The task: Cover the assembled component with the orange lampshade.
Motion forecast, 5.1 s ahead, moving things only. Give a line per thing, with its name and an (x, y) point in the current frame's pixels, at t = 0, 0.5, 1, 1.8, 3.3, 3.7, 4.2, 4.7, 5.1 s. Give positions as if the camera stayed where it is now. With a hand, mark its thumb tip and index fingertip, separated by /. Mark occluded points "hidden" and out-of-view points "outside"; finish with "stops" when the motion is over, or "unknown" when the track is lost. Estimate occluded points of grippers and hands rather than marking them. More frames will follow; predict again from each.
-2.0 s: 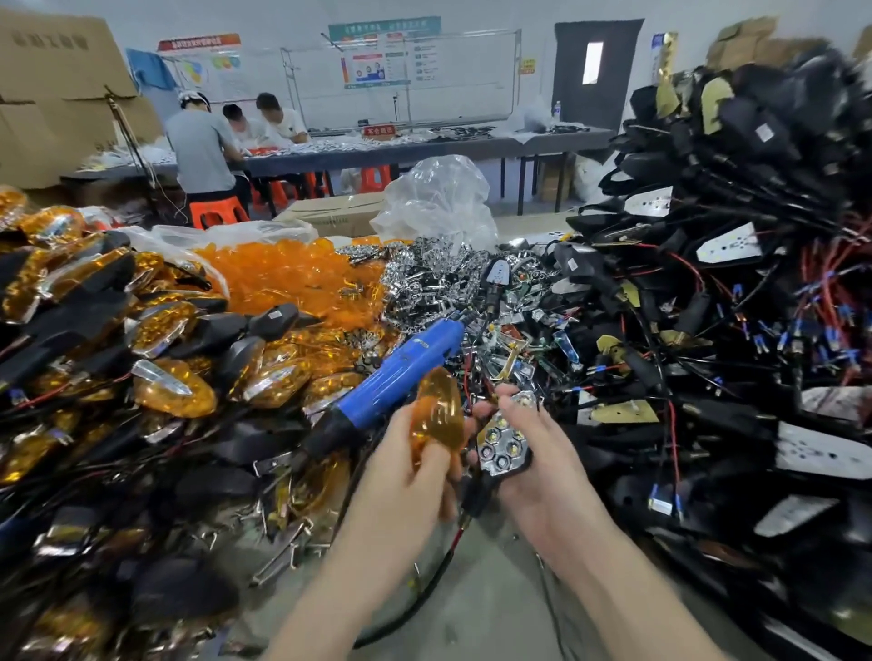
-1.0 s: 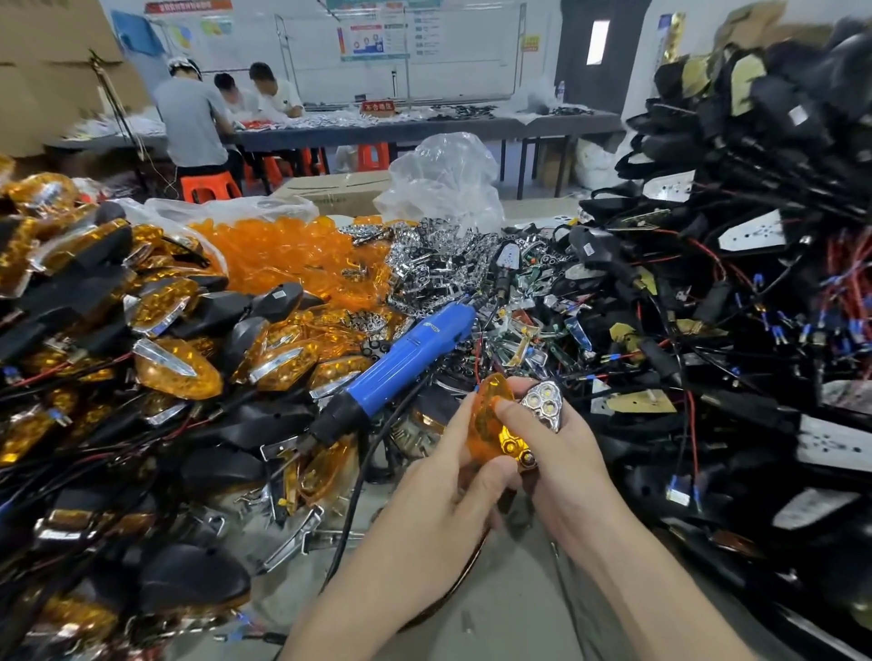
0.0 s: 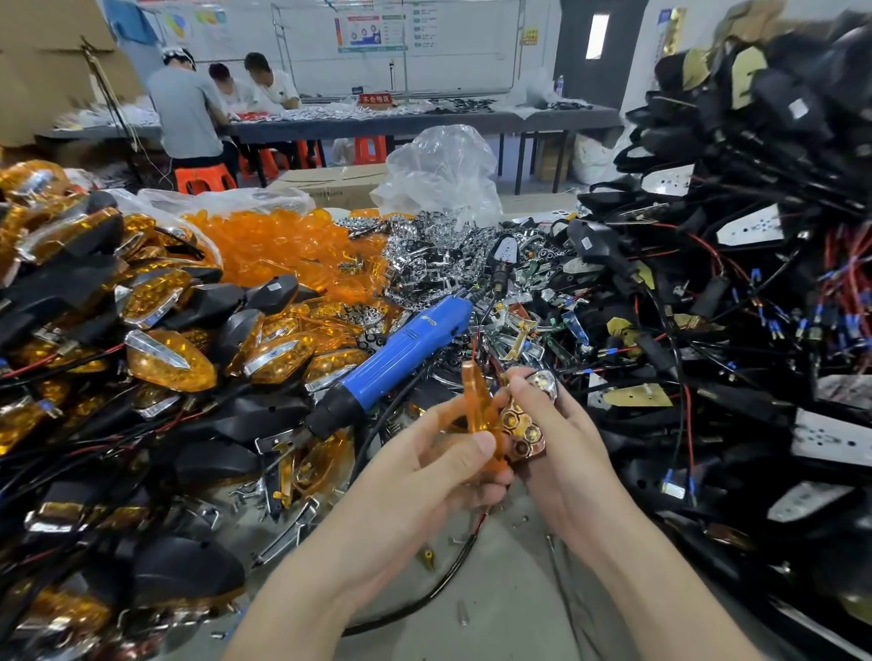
black lamp base with silver LED board and cable: (526, 420) (542, 410) (534, 415) (526, 424) (511, 426) (509, 432) (478, 406) (491, 405) (532, 478)
orange lampshade: (480, 412) (480, 438) (480, 445) (483, 438) (504, 423) (510, 438) (481, 419) (494, 417) (528, 455)
left hand: (490, 445)/(496, 407) (509, 470)/(493, 404) (519, 477)/(498, 405) (520, 474)/(516, 440) (515, 481)/(520, 422) (501, 440)/(516, 400) (492, 423)/(482, 386) (493, 427)/(491, 368) (508, 429)/(532, 457)
right hand: (508, 375)/(501, 371) (540, 383)/(530, 362) (519, 402)/(515, 383) (506, 414)/(496, 395) (485, 412)/(480, 401) (530, 391)/(493, 388) (525, 385)/(481, 378) (542, 384)/(497, 379) (566, 358)/(547, 426)

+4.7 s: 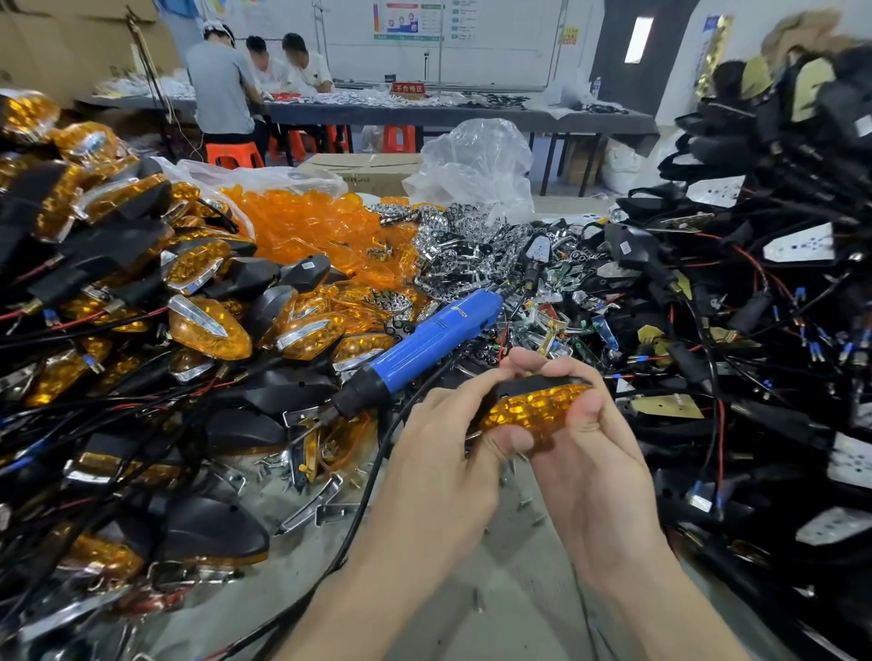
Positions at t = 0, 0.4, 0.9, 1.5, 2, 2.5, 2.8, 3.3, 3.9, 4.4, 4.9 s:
black lamp base with silver LED board and cable: (529, 398) (563, 475) (573, 480) (561, 465) (558, 484) (567, 480) (580, 450) (656, 443) (656, 440) (644, 445) (581, 465)
orange lampshade: (531, 410) (560, 452) (572, 461) (551, 447) (551, 469) (557, 465) (571, 428) (654, 435) (652, 433) (638, 438) (565, 457)
left hand: (529, 420)/(534, 361) (542, 424)/(562, 455) (528, 477)/(552, 469) (580, 494)/(532, 437) (541, 506)/(518, 466) (561, 502)/(529, 457) (568, 516)/(527, 498) (557, 461)/(551, 454) (541, 384)/(537, 360) (526, 382)/(541, 358) (443, 372)/(451, 364)
right hand: (583, 382)/(536, 373) (607, 359)/(583, 425) (601, 379)/(593, 431) (578, 366)/(574, 425) (571, 384)/(575, 448) (579, 383)/(586, 444) (618, 360)/(587, 393) (664, 352)/(649, 388) (659, 358)/(646, 396) (643, 363)/(633, 398) (558, 373)/(526, 378)

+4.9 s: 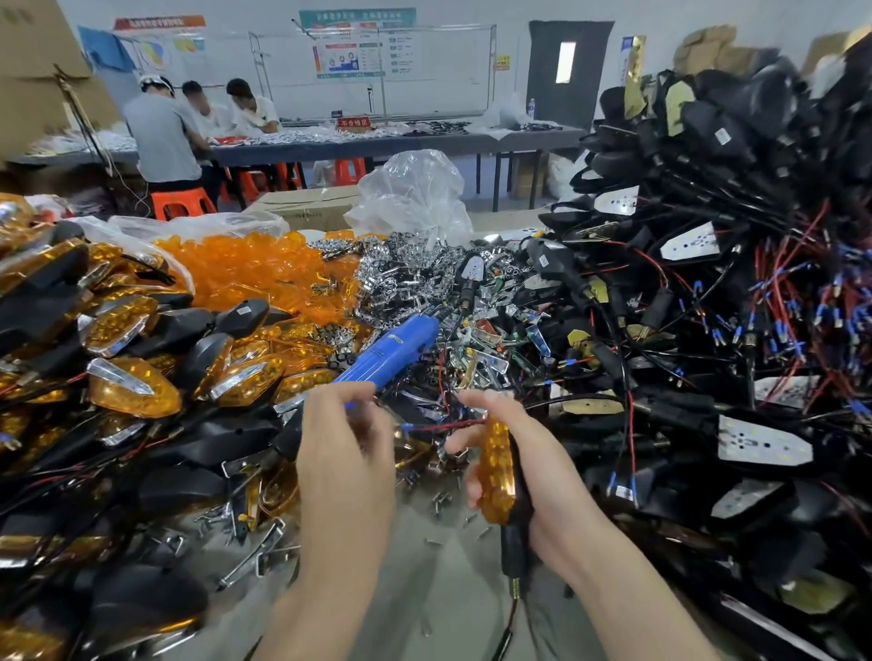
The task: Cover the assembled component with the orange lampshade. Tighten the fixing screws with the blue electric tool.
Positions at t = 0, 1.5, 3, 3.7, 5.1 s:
black lamp base with silver LED board and cable: (510, 477) (522, 481) (535, 455) (532, 465) (524, 439)
orange lampshade: (495, 472) (508, 478) (529, 443) (525, 456) hidden
chrome trim strip: hidden (423, 405) (505, 453) (505, 472) hidden
left hand: (371, 405)/(375, 397) (424, 418)/(421, 413) (491, 453)/(501, 461) (500, 484)/(497, 498) (448, 439)/(459, 443)
right hand: (480, 392)/(452, 400) (489, 396)/(463, 412) (554, 361)/(522, 389) (538, 373)/(524, 419) (513, 387)/(515, 374)

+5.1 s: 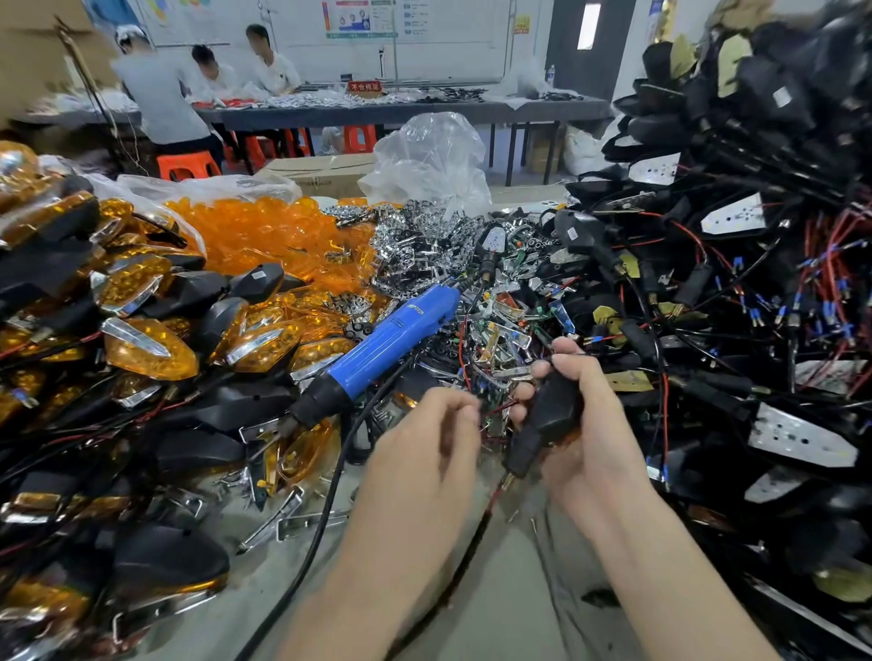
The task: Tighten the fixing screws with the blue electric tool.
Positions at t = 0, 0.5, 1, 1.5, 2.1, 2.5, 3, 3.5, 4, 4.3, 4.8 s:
black lamp base with silver LED board and cable: (552, 412) (558, 415) (558, 415) (503, 430) (496, 434) (516, 421) (520, 424) (522, 421) (498, 437) (443, 488) (510, 427)
blue electric screwdriver: (380, 350) (380, 350) (380, 350) (380, 350) (380, 350) (380, 350) (380, 350) (386, 339) (372, 257) (373, 308) (270, 241)
small silver screw: hidden hidden hidden (477, 405) (497, 395) (509, 388) hidden hidden hidden hidden hidden
left hand: (475, 409)/(487, 413) (471, 457)/(463, 453) (468, 444)/(469, 443) (464, 408)/(482, 385) (475, 408)/(487, 377) (483, 406)/(489, 346) (409, 369)/(417, 344) (417, 341)/(378, 326) (402, 262)/(371, 229) (424, 268)/(380, 296) (274, 194)/(291, 209)
right hand: (541, 359)/(545, 344) (547, 343)/(540, 358) (551, 343)/(539, 360) (496, 366)/(491, 391) (490, 370)/(483, 386) (513, 358)/(500, 380) (521, 355)/(517, 379) (521, 354)/(515, 377) (490, 364)/(458, 372) (409, 408)/(380, 400) (510, 354)/(501, 378)

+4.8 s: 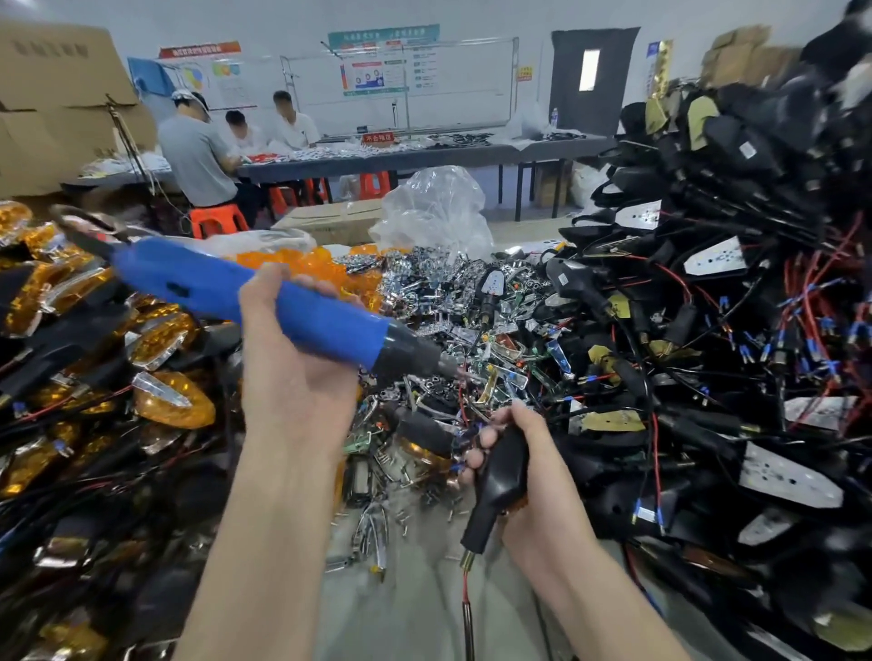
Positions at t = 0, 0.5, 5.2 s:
blue electric screwdriver: (279, 308) (306, 307) hidden
left hand: (283, 268)/(297, 279) (318, 266)/(333, 274) unknown
right hand: (502, 398)/(493, 421) (505, 398)/(499, 423) (521, 413)/(507, 435)

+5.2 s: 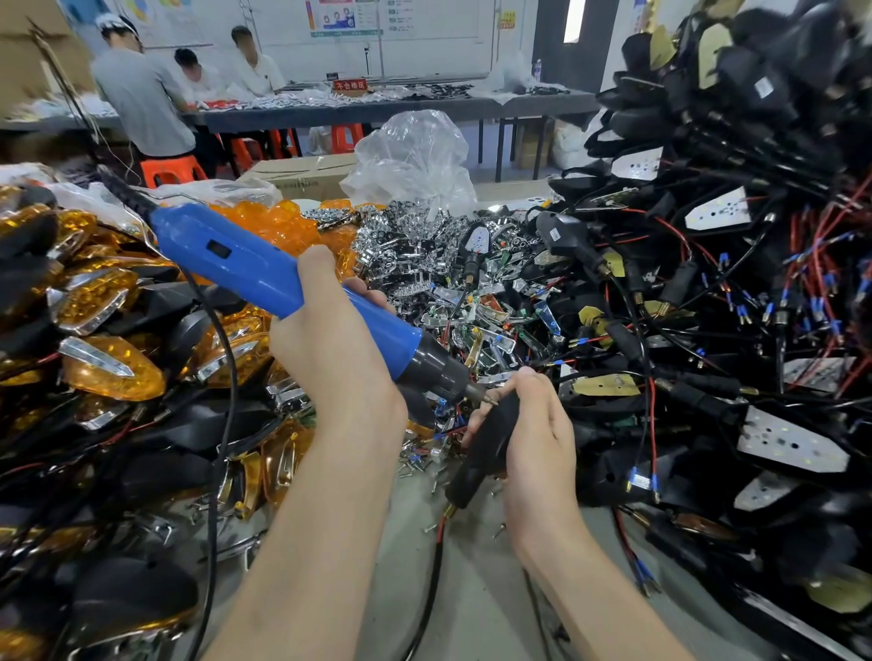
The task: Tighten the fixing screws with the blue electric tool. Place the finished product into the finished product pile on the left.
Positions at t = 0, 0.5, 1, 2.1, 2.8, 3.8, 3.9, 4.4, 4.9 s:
black lamp base with silver LED board and cable: (493, 433) (496, 433) (503, 413) (477, 398) outside hidden hidden hidden hidden
orange lampshade: hidden hidden (524, 427) (497, 397) (55, 49) hidden hidden hidden hidden
blue electric screwdriver: hidden hidden (278, 308) (348, 417) (336, 425) stops
right hand: (513, 376)/(498, 400) (513, 376)/(496, 398) (529, 361)/(500, 377) (500, 377)/(473, 358) (98, 89)/(134, 23) (473, 355)/(457, 329) (503, 355)/(486, 331) (577, 255)/(558, 238) (597, 276)/(600, 248)

